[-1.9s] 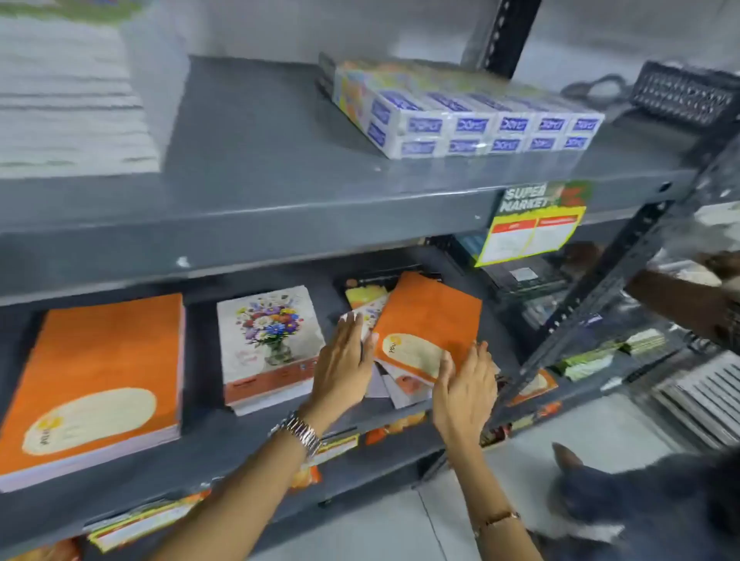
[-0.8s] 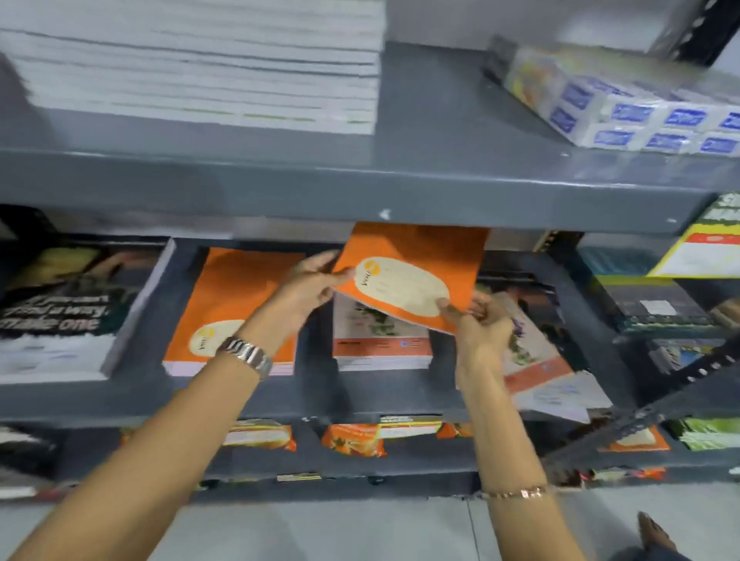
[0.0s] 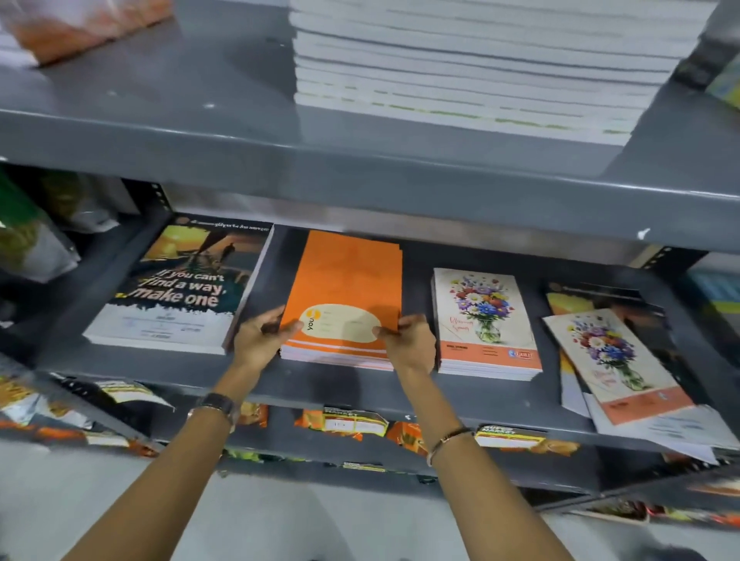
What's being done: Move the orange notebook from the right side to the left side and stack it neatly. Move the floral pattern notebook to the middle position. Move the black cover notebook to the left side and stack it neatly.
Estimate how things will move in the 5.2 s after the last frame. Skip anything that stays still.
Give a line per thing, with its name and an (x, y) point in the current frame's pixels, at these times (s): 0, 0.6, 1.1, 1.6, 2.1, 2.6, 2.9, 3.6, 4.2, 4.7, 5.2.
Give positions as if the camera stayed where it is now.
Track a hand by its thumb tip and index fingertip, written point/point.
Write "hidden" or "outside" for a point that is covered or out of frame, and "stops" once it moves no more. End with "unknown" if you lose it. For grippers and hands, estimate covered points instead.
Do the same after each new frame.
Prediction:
floral pattern notebook: (613, 361) (622, 356) (605, 364) (586, 301) (489, 313) stops
black cover notebook with quote: (650, 341) (650, 341) (650, 341) (650, 341) (650, 341) (648, 368) (649, 367) (604, 324) (177, 242) (180, 265) (260, 270)
left hand: (302, 323)/(287, 307) (422, 394)/(337, 379) (422, 391)/(335, 380) (418, 390)/(341, 380) (414, 390)/(339, 377) (593, 433)/(530, 386) (637, 413)/(582, 375) (536, 363)/(522, 312) (132, 298)/(133, 262) (218, 279)/(210, 248) (553, 375)/(555, 346)
right hand: (375, 326)/(399, 323) (615, 367)/(644, 371) (612, 380)/(642, 392) (628, 325)/(642, 337) (532, 322)/(535, 339) (669, 379)/(676, 387) (691, 415)/(732, 430) (638, 374)/(674, 383) (237, 273)/(265, 269) (249, 273)/(285, 266) (631, 365)/(655, 382)

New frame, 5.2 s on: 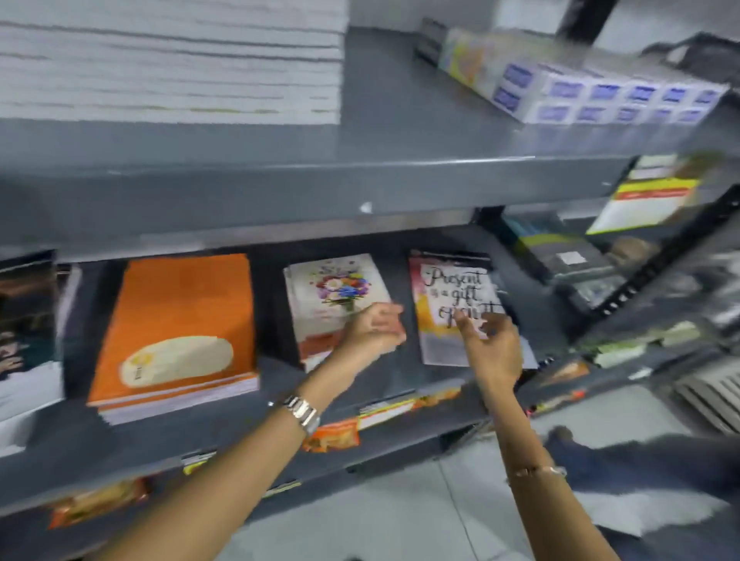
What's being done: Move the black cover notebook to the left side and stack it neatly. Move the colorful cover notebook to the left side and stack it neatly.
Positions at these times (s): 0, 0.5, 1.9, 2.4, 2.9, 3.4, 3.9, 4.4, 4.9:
colorful "Present is a gift" notebook: (462, 307) (461, 307) outside outside outside outside outside outside outside
left hand: (401, 342)/(400, 314) (451, 355)/(416, 332) outside outside outside outside outside outside outside
right hand: (459, 312)/(481, 320) (517, 345)/(532, 350) (23, 351)/(32, 346) (31, 368)/(64, 349) (27, 392)/(41, 381) outside/(17, 402) outside/(19, 405) (19, 421)/(38, 406) outside/(17, 398)

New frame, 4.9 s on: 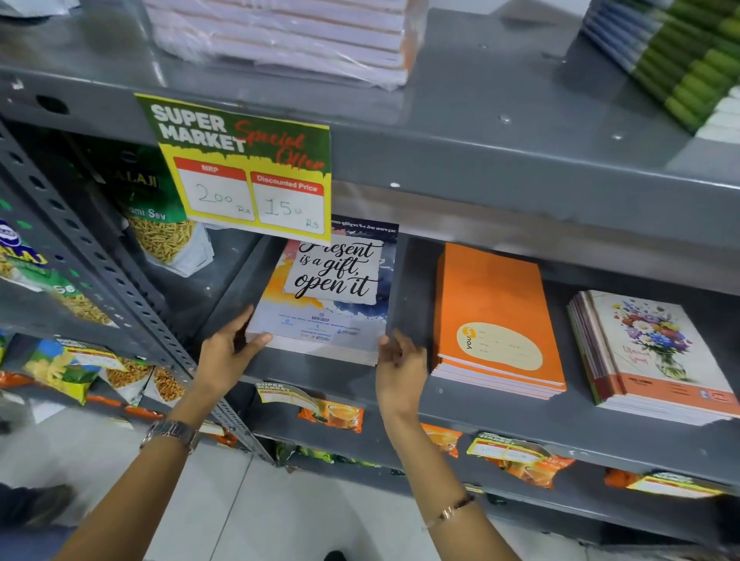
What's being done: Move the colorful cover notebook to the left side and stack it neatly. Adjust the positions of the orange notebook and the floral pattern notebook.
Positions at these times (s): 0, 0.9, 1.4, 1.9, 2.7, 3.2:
left hand: (268, 337)/(252, 303) (462, 351)/(445, 325) (475, 349)/(448, 316) (643, 349)/(601, 344) (655, 365)/(608, 342) (683, 396)/(635, 355)
right hand: (387, 336)/(390, 328) (564, 379)/(561, 370) (600, 375)/(599, 357) (716, 387)/(711, 375) (717, 388)/(709, 377) outside

